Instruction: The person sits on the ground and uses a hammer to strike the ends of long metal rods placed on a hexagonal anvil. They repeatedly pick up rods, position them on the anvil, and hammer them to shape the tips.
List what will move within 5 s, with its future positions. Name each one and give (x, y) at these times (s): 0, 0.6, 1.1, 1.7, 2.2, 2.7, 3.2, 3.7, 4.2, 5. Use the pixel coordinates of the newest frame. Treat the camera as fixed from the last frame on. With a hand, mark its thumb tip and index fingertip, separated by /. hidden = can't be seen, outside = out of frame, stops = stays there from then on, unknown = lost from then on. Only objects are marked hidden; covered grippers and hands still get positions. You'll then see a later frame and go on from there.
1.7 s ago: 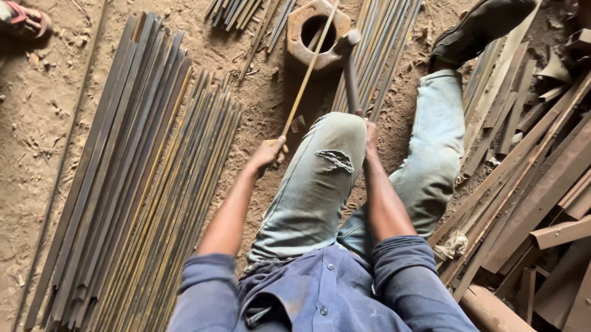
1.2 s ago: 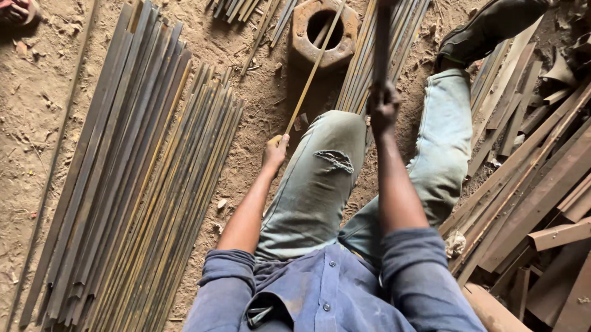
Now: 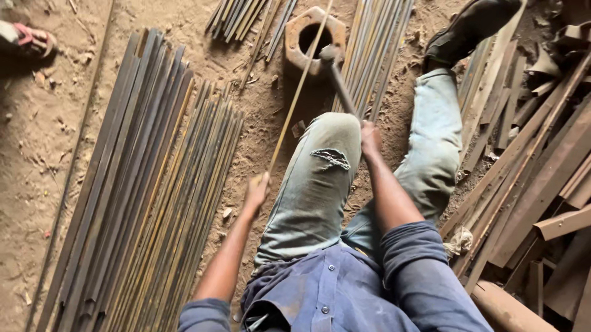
metal-handled hammer: (341, 88) (340, 83) (338, 82) (341, 86) (352, 83) (377, 46) (348, 79) (348, 67) (353, 67) (346, 86)
long yellowish square metal rod: (299, 90) (445, 35) (484, 12) outside (335, 61) (310, 81) (304, 92) (403, 65) (448, 68) (301, 98)
left hand: (268, 173)/(272, 185) (432, 94)/(457, 53) (467, 46)/(503, 62) (478, 14)/(512, 60) (321, 93)/(330, 106) (284, 153)/(283, 158) (283, 167)/(284, 177) (399, 96)/(416, 102) (432, 64)/(455, 81) (281, 160)/(283, 173)
right hand: (351, 121)/(355, 126) (356, 125)/(351, 127) (355, 129)/(350, 132) (352, 128)/(347, 132) (359, 124)/(354, 129) (373, 92)/(366, 102) (356, 111)/(359, 121) (384, 96)/(398, 98) (406, 75)/(423, 82) (353, 120)/(348, 130)

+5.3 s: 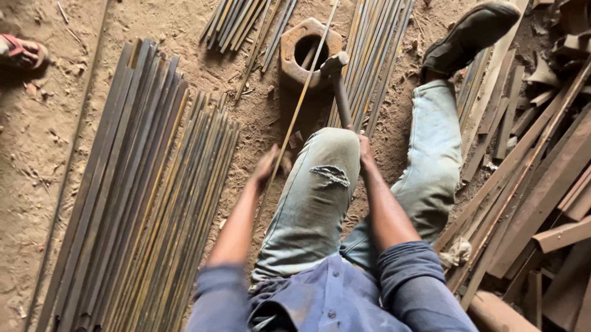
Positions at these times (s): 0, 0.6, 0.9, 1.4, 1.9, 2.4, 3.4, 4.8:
metal-handled hammer: (340, 92) (388, 47) (345, 63) (431, 45) (352, 63) (342, 93) hidden (383, 32)
long yellowish square metal rod: (297, 111) (291, 103) (294, 109) (296, 111) (288, 123) (241, 117) (299, 115) (282, 128)
left hand: (272, 150)/(285, 162) (258, 185)/(260, 194) (257, 198)/(259, 205) (258, 195)/(264, 205) (246, 218)/(248, 228) (277, 90)/(267, 93) (327, 60)/(318, 52) (236, 225)/(239, 222)
right hand: (349, 129)/(341, 138) (378, 93)/(367, 95) (353, 104)/(350, 118) (409, 89)/(392, 93) (358, 102)/(354, 115) (350, 136)/(350, 134) (348, 127)/(345, 129) (376, 71)/(365, 80)

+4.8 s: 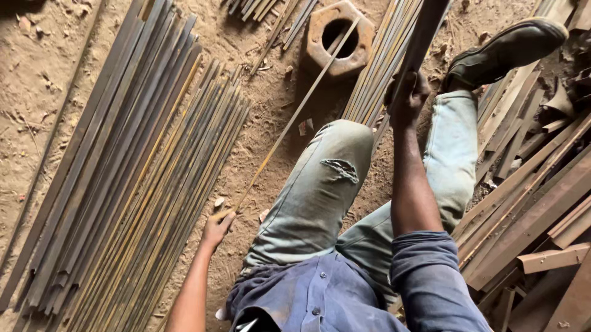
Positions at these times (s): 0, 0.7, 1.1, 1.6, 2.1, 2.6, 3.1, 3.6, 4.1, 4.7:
metal-handled hammer: (423, 35) (372, 86) (378, 86) (379, 75) (377, 71) (372, 74) (374, 77) (372, 65) (375, 90) (377, 86)
long yellowish square metal rod: (294, 118) (317, 74) (346, 75) (438, 100) (477, 100) (507, 96) (511, 100) (466, 72) (341, 49) (339, 57)
left hand: (234, 213)/(237, 209) (284, 136)/(285, 129) (325, 128)/(325, 131) (423, 138)/(441, 97) (467, 110)/(496, 100) (491, 66)/(517, 81) (505, 68)/(515, 69) (452, 54)/(462, 78) (286, 137)/(286, 140) (285, 129)/(282, 144)
right hand: (408, 77)/(393, 83) (375, 114)/(373, 127) (379, 115)/(374, 127) (375, 127)/(372, 130) (376, 113)/(374, 115) (374, 114)/(373, 116) (372, 114)/(371, 116) (370, 120)/(368, 122) (376, 118)/(369, 130) (377, 116)/(370, 131)

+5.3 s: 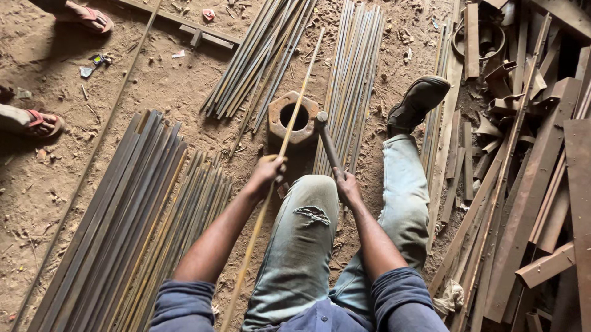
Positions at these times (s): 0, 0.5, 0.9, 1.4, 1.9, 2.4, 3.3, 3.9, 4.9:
metal-handled hammer: (329, 146) (330, 151) (330, 151) (329, 142) (332, 149) (325, 141) (303, 102) (307, 130) (308, 159)
long yellowish square metal rod: (281, 155) (320, 151) (367, 128) (370, 126) (353, 127) (278, 128) (260, 186) (242, 232) (238, 227)
left hand: (283, 158)/(287, 162) (316, 128)/(328, 120) (345, 99)/(363, 90) (343, 81)/(365, 99) (339, 86)/(351, 99) (257, 185)/(255, 193) (195, 313)/(195, 303) outside (179, 299)/(169, 298)
right hand: (337, 168)/(336, 179) (334, 163)/(335, 175) (333, 160)/(334, 173) (334, 161)/(334, 174) (334, 160)/(334, 170) (337, 157)/(331, 174) (333, 131)/(327, 137) (337, 146)/(338, 160) (323, 174)/(325, 180)

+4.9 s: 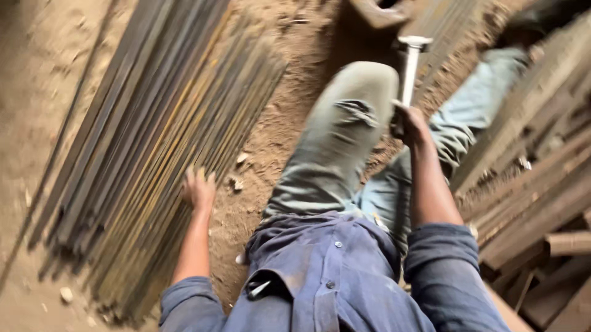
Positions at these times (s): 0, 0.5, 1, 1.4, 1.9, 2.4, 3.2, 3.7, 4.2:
metal-handled hammer: (409, 78) (484, 101) (484, 101) (484, 101) (484, 101) (484, 101) (427, 128) (415, 72) (428, 73)
long yellowish square metal rod: (283, 125) (292, 114) stops
long grey-brown square metal rod: hidden hidden hidden (482, 145) (514, 132) (537, 92) outside outside (390, 13)
left hand: (211, 175)/(201, 171) (280, 41)/(271, 31) (404, 70)/(407, 55) (436, 86)/(440, 72) (414, 127)/(420, 113) (452, 157)/(451, 145) (553, 11)/(576, 30) outside (351, 75)/(346, 93)
right hand: (396, 100)/(395, 108) (431, 108)/(440, 100) (415, 181)/(436, 179) (430, 187)/(434, 188) (472, 182)/(459, 192) (512, 139)/(500, 137) (430, 84)/(424, 84) (398, 108)/(388, 105) (419, 105)/(404, 110)

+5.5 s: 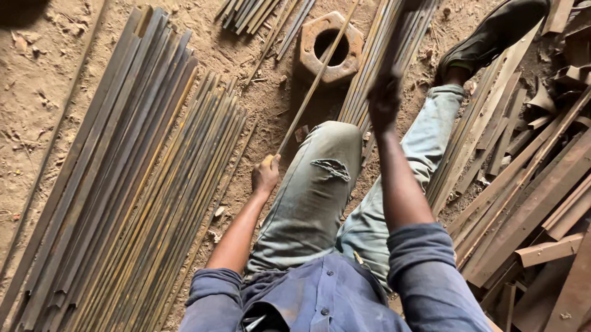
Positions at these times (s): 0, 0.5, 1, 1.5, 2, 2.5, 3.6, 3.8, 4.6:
metal-handled hammer: (395, 46) (363, 93) (358, 83) (360, 91) (362, 93) (439, 54) (388, 37) (433, 16) (373, 119)
long grey-brown square metal rod: (317, 78) (321, 78) (445, 73) (419, 54) (303, 93) (318, 82) (285, 120) (280, 123) (195, 177)
left hand: (277, 155)/(276, 162) (294, 145)/(297, 152) (435, 85)/(460, 93) (399, 77)/(415, 87) (267, 167)/(268, 181) (272, 156)/(273, 156) (230, 215)/(229, 213) (228, 220)/(229, 222) (170, 127)/(193, 132)
right hand: (381, 82)/(383, 73) (362, 124)/(370, 116) (358, 136)/(365, 131) (361, 138)/(356, 141) (364, 127)/(357, 138) (414, 102)/(401, 105) (388, 66)/(379, 72) (417, 34)/(409, 30) (363, 136)/(361, 140)

